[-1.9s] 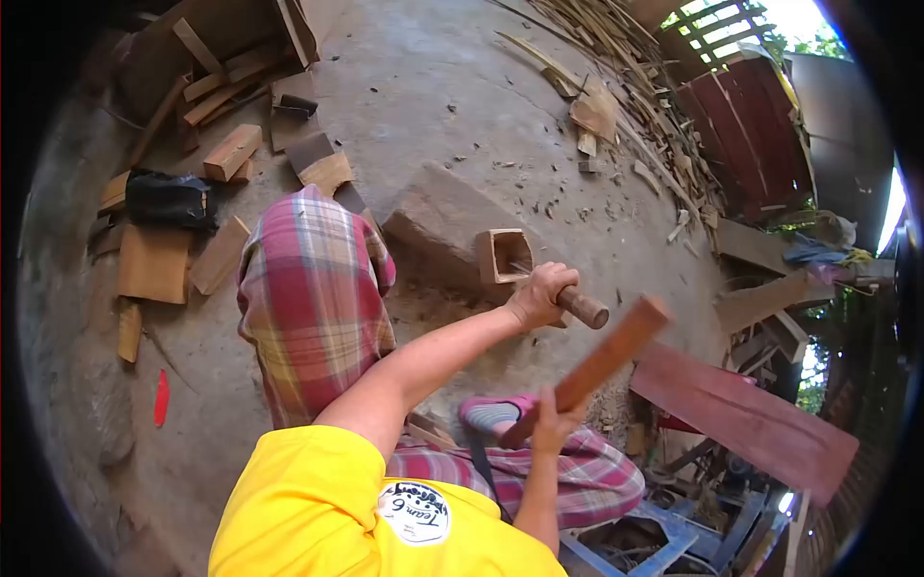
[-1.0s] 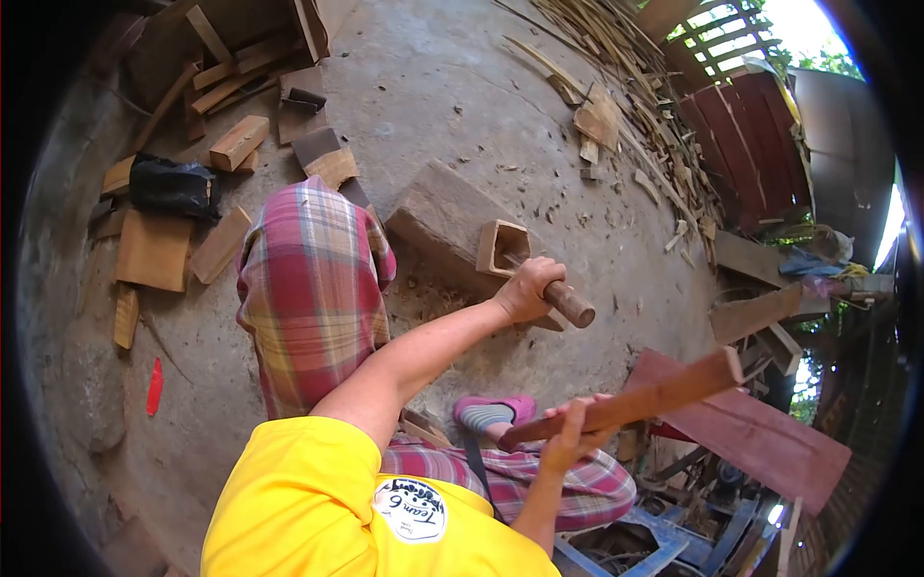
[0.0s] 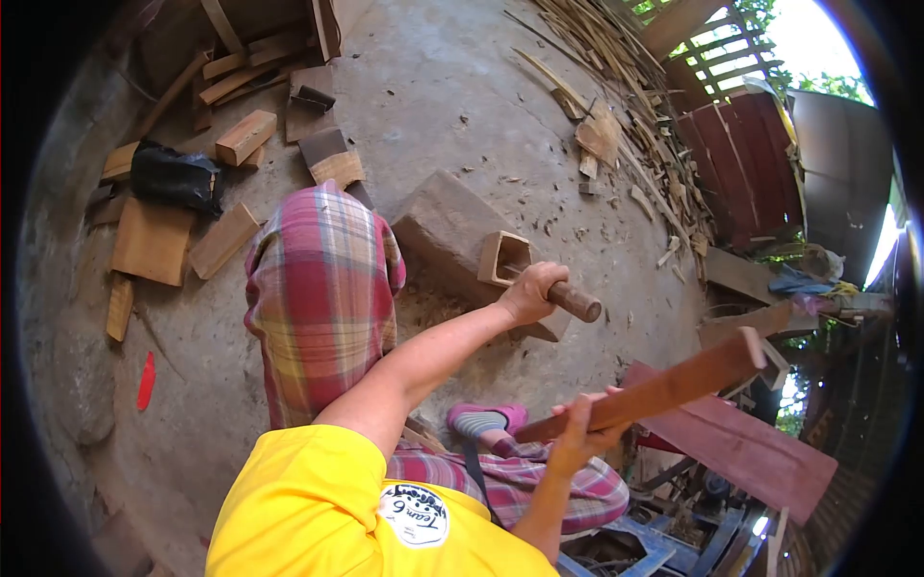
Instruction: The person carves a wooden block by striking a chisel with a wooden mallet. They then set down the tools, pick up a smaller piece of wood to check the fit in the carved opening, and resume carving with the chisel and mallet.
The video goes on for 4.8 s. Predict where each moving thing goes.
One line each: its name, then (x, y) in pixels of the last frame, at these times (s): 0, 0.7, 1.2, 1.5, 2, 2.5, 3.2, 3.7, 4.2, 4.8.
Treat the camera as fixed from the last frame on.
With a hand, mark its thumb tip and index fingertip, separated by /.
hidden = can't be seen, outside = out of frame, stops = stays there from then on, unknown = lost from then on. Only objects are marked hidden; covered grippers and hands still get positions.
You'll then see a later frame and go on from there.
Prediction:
long flat wooden mallet: (647, 395) (593, 388) (626, 401) (569, 387) (569, 374) (570, 390) (631, 409) (638, 393) (628, 392) (615, 388)
right hand: (579, 400)/(609, 385) (551, 399)/(584, 393) (569, 404)/(599, 402) (527, 396)/(554, 391) (531, 391)/(567, 380) (537, 397)/(563, 390) (574, 407)/(604, 400) (587, 402)/(621, 394) (575, 394)/(613, 385) (561, 385)/(606, 377)

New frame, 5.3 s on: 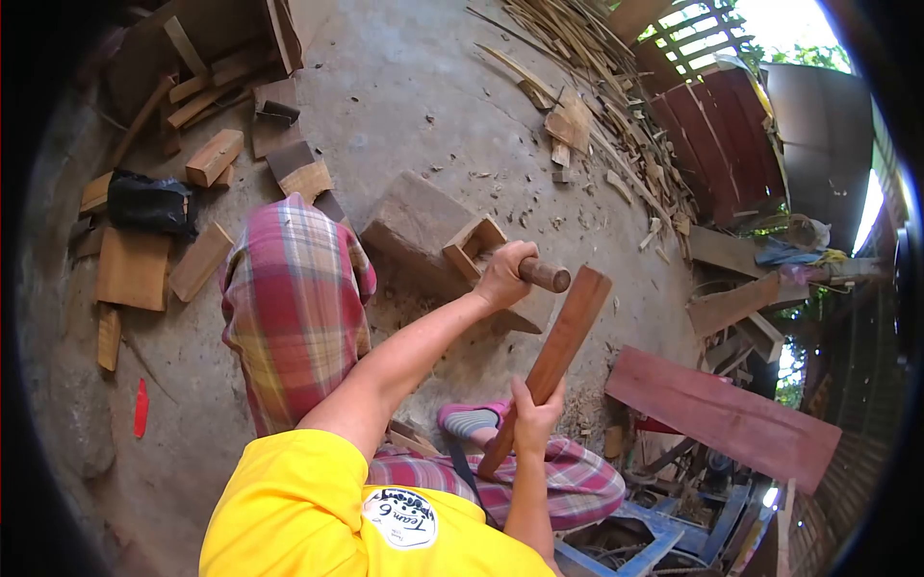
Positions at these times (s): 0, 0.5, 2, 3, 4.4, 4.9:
wooden-handled chisel: (530, 270) (534, 278) (548, 313) (540, 296) (538, 293) (536, 276)
long flat wooden mallet: (552, 365) (549, 351) (610, 401) (652, 407) (553, 358) (560, 380)
small hollowed wooden block: (475, 250) (475, 250) (498, 280) (489, 267) (492, 258) (490, 255)
left hand: (529, 273)/(532, 260) (537, 281)/(539, 271) (550, 317)/(551, 306) (538, 299)/(543, 286) (547, 293)/(541, 283) (536, 281)/(537, 267)
right hand: (517, 380)/(546, 368) (511, 374)/(552, 355) (560, 398)/(592, 395) (615, 408)/(641, 392) (519, 382)/(554, 364) (525, 394)/(560, 378)

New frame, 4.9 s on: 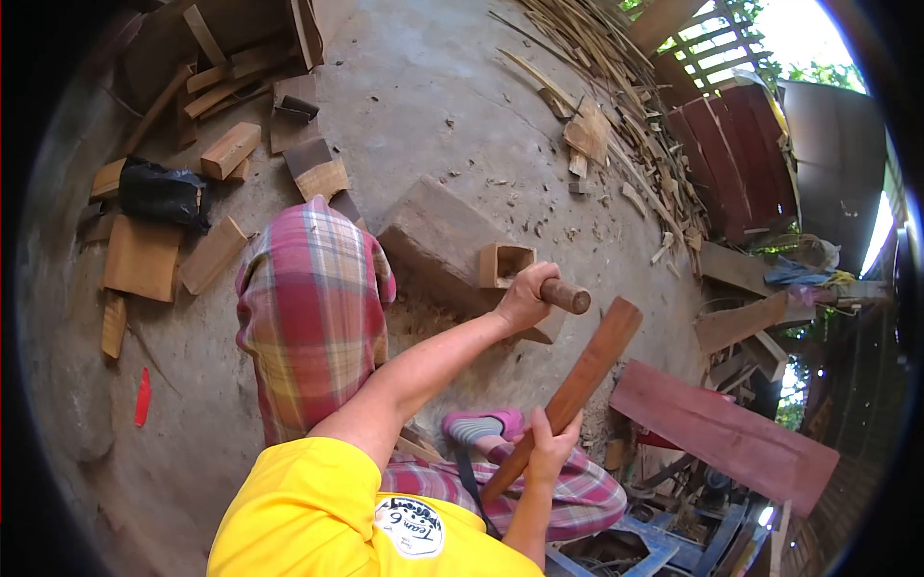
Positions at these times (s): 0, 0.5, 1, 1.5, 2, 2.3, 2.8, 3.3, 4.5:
wooden-handled chisel: (552, 290) (556, 303) (556, 301) (560, 302) (554, 299) (560, 300) (554, 311) (556, 307) (549, 290)
long flat wooden mallet: (570, 395) (573, 391) (505, 390) (642, 400) (589, 386) (642, 403) (639, 401) (644, 411) (604, 373)
left hand: (551, 295)/(554, 282) (554, 305)/(555, 295) (555, 302)/(556, 293) (560, 301)/(559, 292) (552, 304)/(555, 292) (564, 302)/(563, 291) (553, 314)/(555, 301) (555, 309)/(557, 300) (559, 293)/(553, 279)
right hand: (535, 408)/(570, 393) (539, 404)/(569, 392) (486, 389)/(503, 380) (564, 397)/(590, 383) (539, 406)/(563, 409) (575, 421)/(595, 419) (570, 422)/(594, 414) (563, 426)/(588, 421) (553, 401)/(574, 400)

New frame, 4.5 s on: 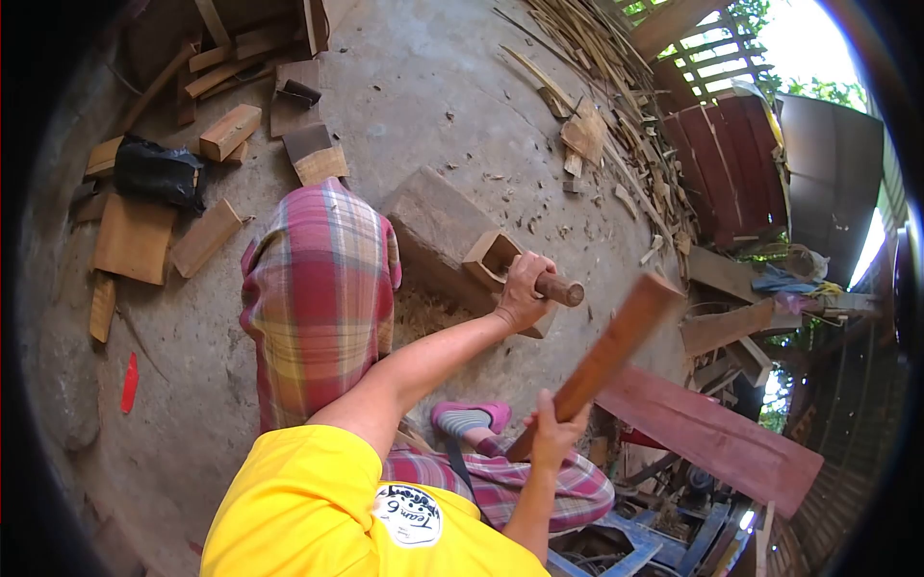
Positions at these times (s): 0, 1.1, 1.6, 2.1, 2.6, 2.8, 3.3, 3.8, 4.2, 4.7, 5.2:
long flat wooden mallet: (598, 366) (577, 366) (555, 373) (635, 393) (648, 386) (575, 370) (602, 374) (603, 377) (612, 376) (639, 392) (626, 396)
right hand: (547, 393)/(567, 392) (534, 393)/(555, 384) (518, 398)/(537, 392) (579, 408)/(599, 402) (591, 411)/(611, 404) (534, 401)/(562, 393) (552, 394)/(575, 392) (550, 397)/(570, 394) (559, 405)/(580, 400) (576, 409)/(598, 406) (568, 416)/(589, 410)

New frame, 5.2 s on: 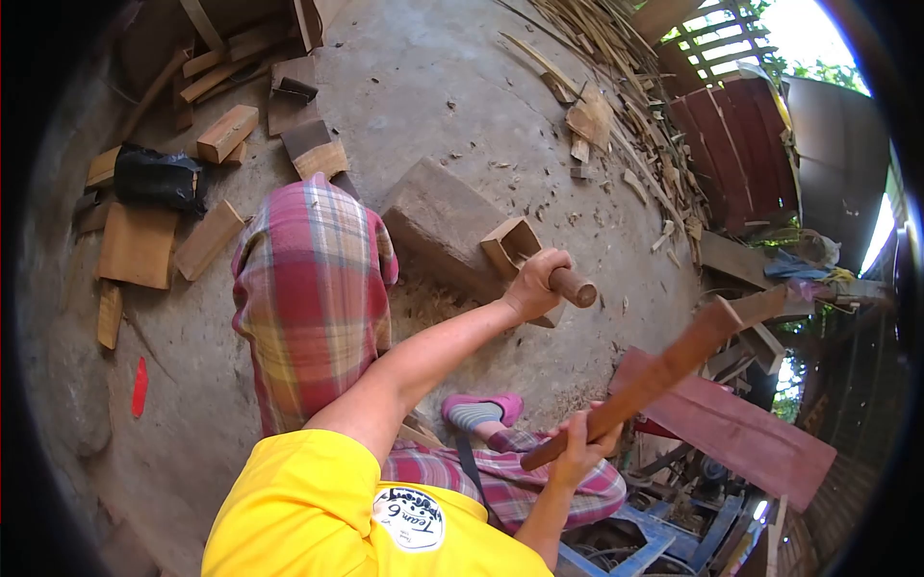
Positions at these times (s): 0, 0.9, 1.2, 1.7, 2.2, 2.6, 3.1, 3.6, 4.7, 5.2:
wooden-handled chisel: (560, 280) (559, 286) (555, 288) (556, 266) (561, 292) (560, 279) (547, 275) (560, 257) (565, 298) (554, 320)
long flat wooden mallet: (638, 389) (579, 372) (599, 376) (634, 393) (592, 370) (642, 372) (603, 342) (678, 337) (662, 363) (633, 400)
left hand: (562, 282)/(563, 269) (556, 291)/(561, 280) (570, 287)/(557, 280) (560, 270)/(559, 260) (559, 300)/(562, 285) (565, 290)/(566, 277) (563, 282)/(556, 278) (573, 272)/(567, 264) (565, 305)/(571, 293) (548, 324)/(560, 312)
right hand: (578, 411)/(600, 404) (530, 402)/(556, 392) (546, 396)/(566, 392) (571, 403)/(589, 400) (543, 391)/(567, 385) (571, 397)/(598, 387) (568, 377)/(582, 367) (638, 388)/(659, 367) (620, 378)/(633, 373) (582, 400)/(594, 401)

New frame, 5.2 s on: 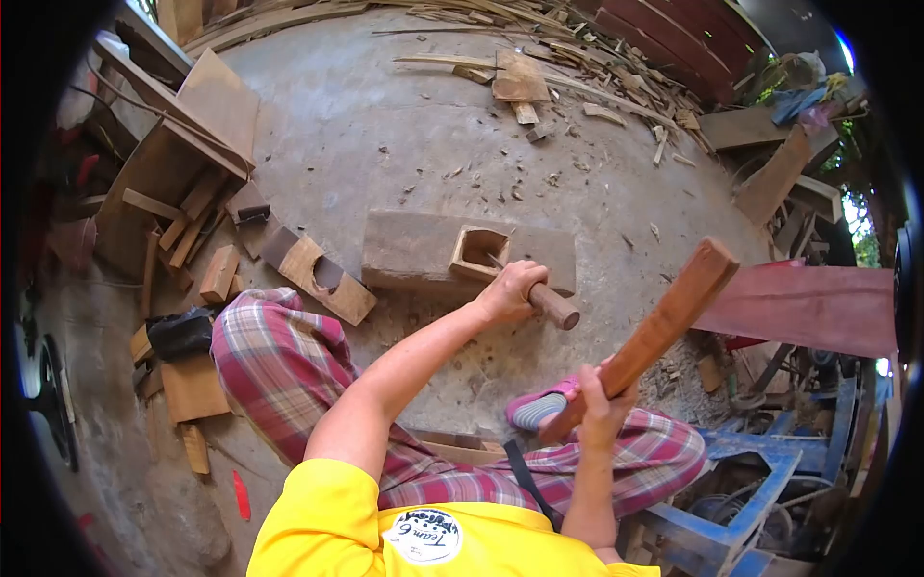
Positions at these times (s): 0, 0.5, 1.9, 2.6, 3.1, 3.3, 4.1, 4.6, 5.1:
wooden-handled chisel: (540, 294) (531, 269) (500, 250) (500, 248) (503, 248) (509, 259) (508, 249) (499, 233) (516, 241)
long flat wooden mallet: (645, 343) (642, 339) (599, 313) (557, 322) (557, 322) (627, 317) (562, 323) stops
left hand: (537, 301)/(541, 284) (536, 269)/(531, 259) (499, 251)/(493, 239) (503, 249)/(495, 238) (502, 246)/(494, 238) (511, 259)/(503, 250) (510, 253)/(502, 241) (510, 235)/(493, 225) (526, 241)/(513, 231)
right hand: (580, 368)/(602, 362) (581, 364)/(606, 358) (555, 357)/(598, 327) (531, 363)/(565, 336) (521, 360)/(553, 330) (569, 350)/(609, 325) (533, 370)/(566, 344) (529, 363)/(553, 348) (528, 377)/(558, 346)

